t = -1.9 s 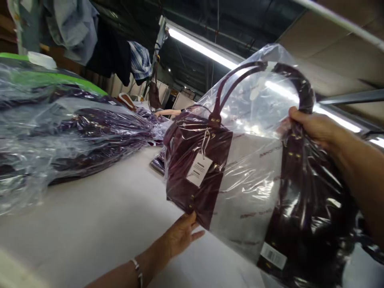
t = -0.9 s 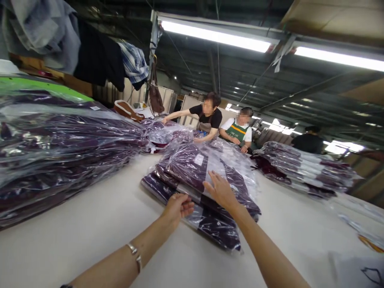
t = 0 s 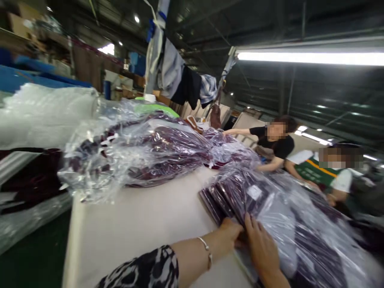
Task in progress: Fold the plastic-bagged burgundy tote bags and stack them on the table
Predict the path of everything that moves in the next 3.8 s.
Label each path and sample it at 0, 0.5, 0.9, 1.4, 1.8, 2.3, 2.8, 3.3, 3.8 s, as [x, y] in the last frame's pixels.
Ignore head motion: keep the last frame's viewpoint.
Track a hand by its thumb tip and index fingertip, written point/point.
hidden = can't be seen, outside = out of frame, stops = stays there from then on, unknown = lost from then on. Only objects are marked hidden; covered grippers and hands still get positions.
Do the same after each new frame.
plastic-bagged burgundy tote bag: [282, 216] [294, 239] stops
plastic-bagged burgundy tote bag: [153, 140] [153, 140] [147, 142] [135, 154] [158, 226] outside outside outside outside
left hand: [250, 228]/[246, 225] [158, 160]/[166, 146] [154, 153]/[157, 154] [119, 233]/[121, 223] [105, 202]/[104, 173] outside outside outside outside
right hand: [255, 228]/[247, 214] [240, 225]/[246, 216] [202, 175]/[191, 182] unknown

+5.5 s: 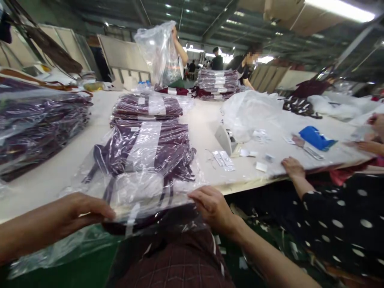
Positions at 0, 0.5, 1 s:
plastic-bagged burgundy tote bag: [146, 158] [149, 155] [137, 158]
white paper hang tag: [227, 160] [224, 156] [223, 152]
right hand: [193, 202]/[185, 200] [222, 157]/[223, 159] [225, 155]/[227, 150]

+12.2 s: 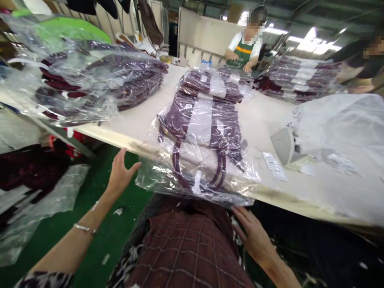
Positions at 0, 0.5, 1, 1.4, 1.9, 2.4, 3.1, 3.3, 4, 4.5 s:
left hand: [141, 160]/[131, 148] [136, 178]/[137, 181] [128, 177]/[131, 172] [123, 187]/[125, 191] [173, 130]/[174, 126] [184, 131]/[182, 129] [187, 134]/[185, 132] [185, 132]/[184, 130] [187, 130]/[183, 133] [187, 134]/[186, 135]
right hand: [236, 220]/[232, 209] [183, 150]/[182, 135] [166, 157]/[165, 144] [155, 169]/[157, 148] [189, 136]/[191, 138] [198, 136]/[196, 139] [311, 145]/[315, 146] [316, 149]/[313, 155] unknown

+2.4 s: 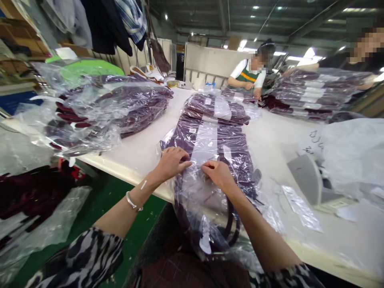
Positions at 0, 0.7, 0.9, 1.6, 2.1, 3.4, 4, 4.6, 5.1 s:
left hand: [188, 162]/[186, 159] [191, 164]/[189, 161] [189, 162]/[188, 159] [192, 159]/[187, 162] [191, 164]/[190, 165] [190, 160]/[185, 149] [219, 281]/[235, 251] [200, 247]/[209, 248] outside/[267, 268]
right hand: [203, 168]/[202, 170] [352, 190]/[357, 189] [359, 190]/[355, 197] unknown

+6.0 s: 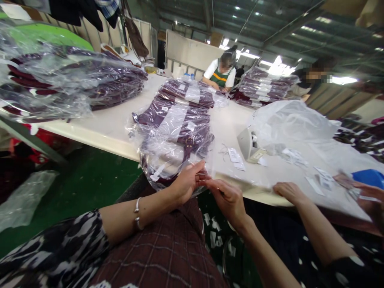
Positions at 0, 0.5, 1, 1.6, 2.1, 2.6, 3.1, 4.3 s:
plastic-bagged burgundy tote bag: [172, 134] [173, 137] [170, 139] [167, 130] [168, 128] [171, 126] stops
left hand: [207, 163]/[204, 169] [207, 197]/[202, 189] [191, 221]/[196, 182] [161, 188]/[161, 185] [157, 185]/[153, 189] [168, 138]/[165, 136] stops
right hand: [210, 187]/[203, 185] [207, 187]/[200, 179] [213, 187]/[207, 189] [190, 145]/[187, 146] [168, 139]/[167, 140] [169, 138]/[170, 139] [192, 144]/[190, 141] [260, 156]/[264, 158]

